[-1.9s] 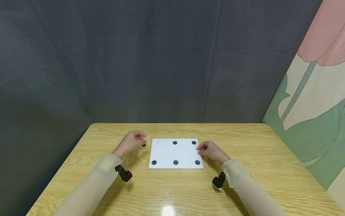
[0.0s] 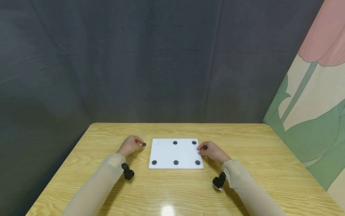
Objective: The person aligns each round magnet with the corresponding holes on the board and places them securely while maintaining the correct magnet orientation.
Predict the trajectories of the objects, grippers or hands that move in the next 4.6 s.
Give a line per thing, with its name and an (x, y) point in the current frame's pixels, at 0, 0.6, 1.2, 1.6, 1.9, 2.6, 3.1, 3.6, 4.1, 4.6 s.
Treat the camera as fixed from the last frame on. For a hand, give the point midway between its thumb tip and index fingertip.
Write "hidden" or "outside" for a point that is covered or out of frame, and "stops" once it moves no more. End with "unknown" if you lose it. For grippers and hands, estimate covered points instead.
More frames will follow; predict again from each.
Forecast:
small round black magnet: (144, 145) (144, 145) (144, 144) (144, 144) (145, 144) (145, 144) (145, 144) (146, 141) (150, 139) (154, 140)
left hand: (147, 146) (148, 146) (148, 146) (148, 145) (148, 145) (148, 146) (148, 145) (150, 142) (153, 141) (157, 141)

